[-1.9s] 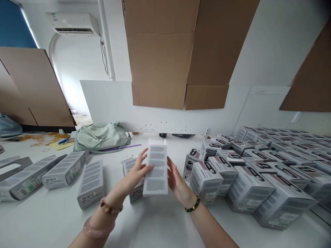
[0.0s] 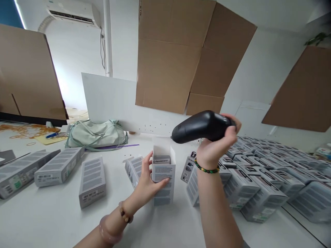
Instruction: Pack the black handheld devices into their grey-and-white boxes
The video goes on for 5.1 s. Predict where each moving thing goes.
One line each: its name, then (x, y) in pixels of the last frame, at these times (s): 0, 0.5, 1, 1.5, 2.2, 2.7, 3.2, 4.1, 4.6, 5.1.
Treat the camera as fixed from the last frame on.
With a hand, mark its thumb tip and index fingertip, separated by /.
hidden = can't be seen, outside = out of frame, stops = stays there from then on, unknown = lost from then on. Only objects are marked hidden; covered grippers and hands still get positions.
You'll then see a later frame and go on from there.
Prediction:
grey-and-white box: (163, 179) (167, 187) (169, 192) (170, 192) (182, 141) (193, 150) (196, 146) stops
black handheld device: (202, 127) (170, 165) hidden hidden hidden hidden hidden hidden hidden hidden
grey-and-white box: (59, 167) (59, 167) (59, 167) (59, 167) (59, 167) (59, 167) (59, 167) (165, 159) (163, 192) (166, 191)
left hand: (167, 177)/(152, 152) (172, 184)/(157, 159) (169, 183)/(168, 177) (167, 186)/(170, 174) (157, 174)/(165, 170) (164, 180)/(171, 184) (79, 140)/(70, 138) (164, 172)/(151, 146) (162, 174)/(162, 174) (163, 183)/(166, 176)
right hand: (224, 128)/(215, 115) (168, 159)/(167, 158) (173, 174)/(174, 155) (174, 181)/(170, 181) (186, 133)/(187, 122) (190, 144)/(192, 140) (185, 172)/(179, 163) (169, 158)/(181, 139) (164, 183)/(164, 171) (169, 185)/(168, 170)

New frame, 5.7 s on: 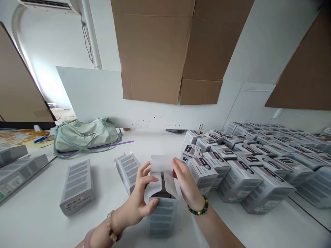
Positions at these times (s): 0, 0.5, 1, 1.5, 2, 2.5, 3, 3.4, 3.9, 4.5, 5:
grey-and-white box: (163, 203) (158, 200) (146, 177) (130, 210) (131, 206) (142, 197) (143, 199) (147, 194) (146, 192) (145, 194) (148, 186)
black handheld device: hidden hidden (161, 135) (160, 140) (165, 130) (149, 170) (151, 175) (151, 175) hidden hidden hidden
left hand: (158, 197)/(158, 179) (153, 183)/(156, 169) (132, 157)/(124, 153) (134, 177)/(132, 162) (140, 180)/(135, 165) (148, 184)/(140, 165) (147, 185)/(148, 165) (148, 184)/(145, 162) (147, 182)/(150, 168) (150, 183)/(146, 167) (151, 180)/(148, 168)
right hand: (171, 158)/(162, 163) (172, 162)/(169, 148) (156, 174)/(156, 157) (157, 142)/(160, 138) (172, 121)/(171, 118) (146, 167)/(144, 164) (157, 165)/(151, 158) (158, 157)/(152, 154) (151, 160)/(152, 141) (156, 176)/(152, 174) (156, 187)/(150, 175)

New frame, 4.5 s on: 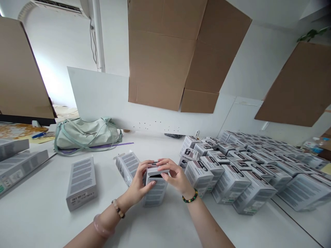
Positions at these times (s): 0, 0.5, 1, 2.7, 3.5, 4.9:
grey-and-white box: (155, 186) (155, 181) (177, 153) (185, 146) stops
grey-and-white box: (21, 170) (21, 170) hidden (168, 194) (155, 208) (147, 203)
left hand: (154, 180)/(151, 166) (154, 178)/(152, 167) (168, 150)/(171, 146) (139, 199)/(137, 179) (139, 167)/(144, 172) unknown
right hand: (161, 174)/(157, 172) (161, 184)/(155, 173) (163, 199)/(157, 196) (174, 196)/(165, 169) (169, 216)/(147, 191) (158, 186)/(154, 177)

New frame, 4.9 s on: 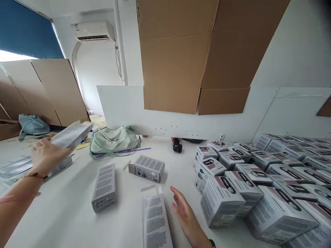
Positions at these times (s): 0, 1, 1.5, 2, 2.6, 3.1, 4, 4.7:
grey-and-white box: hidden (194, 235) (196, 243) (149, 224) (163, 209) (161, 231) (160, 221) (164, 229)
black handheld device: (177, 145) (177, 145) (177, 145) (177, 145) (177, 145) (178, 154) (160, 221) hidden
right hand: (172, 202)/(169, 188) outside/(191, 210) unknown

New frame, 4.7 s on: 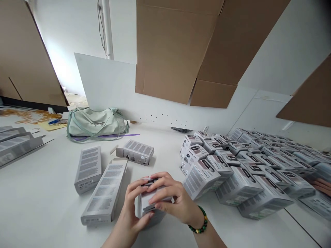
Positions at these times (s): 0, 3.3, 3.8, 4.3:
grey-and-white box: (154, 203) (179, 150) stops
grey-and-white box: (18, 149) (18, 149) (47, 125) (67, 109)

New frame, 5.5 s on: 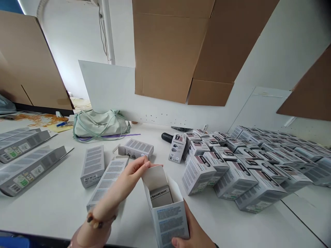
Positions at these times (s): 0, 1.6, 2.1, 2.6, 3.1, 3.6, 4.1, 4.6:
grey-and-white box: (108, 183) (108, 183) (108, 183) (108, 183) (108, 183) (108, 183) (108, 183) (117, 177)
grey-and-white box: (168, 214) (117, 205) (134, 187) (158, 195) (159, 197) (160, 200) (161, 202) (223, 193)
black handheld device: (167, 138) hidden (135, 129) (156, 176) (161, 193) hidden hidden hidden
left hand: (150, 161)/(158, 170) (112, 210)/(88, 185) (132, 184)/(116, 163) (155, 195)/(146, 170) (155, 205)/(157, 188) (155, 215)/(161, 190) (148, 212)/(158, 192) (120, 179)/(116, 168)

